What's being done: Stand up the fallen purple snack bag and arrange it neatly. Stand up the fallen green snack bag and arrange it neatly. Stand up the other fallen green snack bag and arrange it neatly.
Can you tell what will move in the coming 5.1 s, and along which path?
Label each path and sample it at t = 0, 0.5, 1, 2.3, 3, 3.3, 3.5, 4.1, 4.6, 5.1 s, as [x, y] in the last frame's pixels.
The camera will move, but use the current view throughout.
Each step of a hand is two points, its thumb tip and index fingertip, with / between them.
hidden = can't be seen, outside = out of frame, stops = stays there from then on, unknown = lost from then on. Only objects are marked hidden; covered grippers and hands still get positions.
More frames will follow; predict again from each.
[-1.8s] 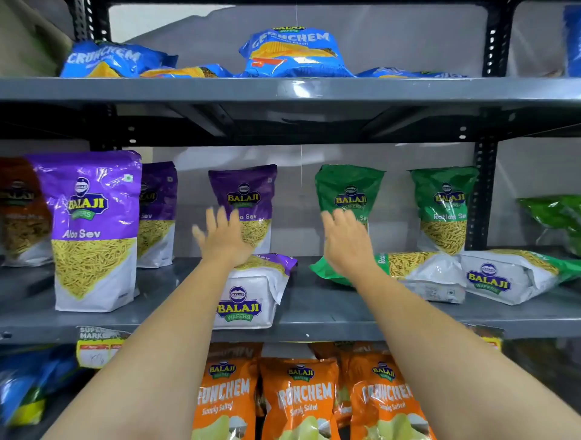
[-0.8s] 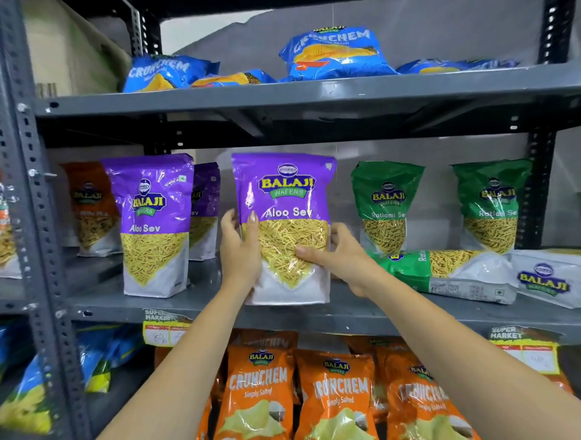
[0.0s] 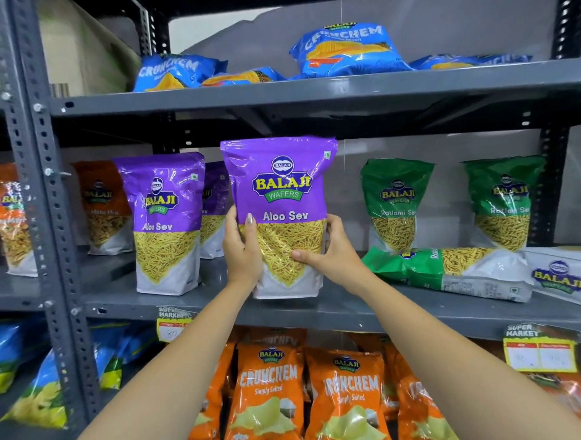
purple Aloo Sev snack bag: [283, 220] [278, 229] [268, 228] stops
green Ratlami Sev snack bag: [449, 272] [449, 272] [449, 272] [429, 247] [416, 221] [406, 225] [405, 225] [409, 222] stops
green Ratlami Sev snack bag: [556, 274] [556, 274] [556, 274] [556, 274] [556, 274] [556, 274] [556, 274] [556, 274] [556, 274] [570, 278]
left hand: [248, 217]/[246, 205] [247, 232]/[246, 225] [245, 244]/[224, 236] [372, 235]/[365, 235] [369, 184]/[370, 175] [364, 194]/[355, 185] [364, 194]/[362, 186] [413, 194]/[397, 166] [528, 235]/[523, 243] [568, 251]/[567, 265]
right hand: [292, 253]/[314, 219] [283, 261]/[305, 235] [341, 218]/[357, 193] [456, 230]/[452, 239] [446, 237]/[453, 230] [429, 246]/[438, 238] [427, 246]/[436, 238] [506, 225]/[511, 213] outside outside

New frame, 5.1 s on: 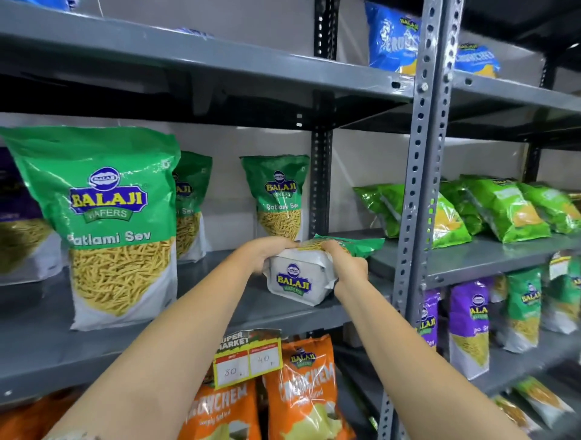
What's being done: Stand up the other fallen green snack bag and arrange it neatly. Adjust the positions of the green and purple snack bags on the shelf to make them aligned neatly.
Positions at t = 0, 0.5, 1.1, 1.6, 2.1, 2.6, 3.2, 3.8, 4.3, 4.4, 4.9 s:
green Ratlami Sev snack bag: [111, 229] [111, 229] [111, 229] [111, 229] [111, 229] [111, 229] [111, 229] [119, 228] [159, 227] [160, 227] [165, 225]
green Ratlami Sev snack bag: [310, 269] [298, 229] [279, 219] [265, 219] [264, 219] [298, 217] [310, 215] stops
left hand: [302, 245]/[300, 258] [288, 235]/[281, 236] [262, 249]/[242, 232] [258, 248]/[234, 231] [261, 281]/[236, 244] [297, 280]/[272, 245] [226, 262]/[212, 231] [83, 280]/[79, 256] [129, 275]/[118, 247] [132, 276]/[121, 247] [130, 281]/[112, 248]
right hand: [319, 240]/[338, 255] [311, 240]/[325, 221] [291, 238]/[292, 231] [277, 242]/[276, 228] [274, 290]/[277, 248] [310, 287]/[308, 247] [319, 258]/[354, 226] [117, 304]/[159, 256] [153, 303]/[190, 255] [156, 304]/[189, 256] [164, 304]/[203, 247]

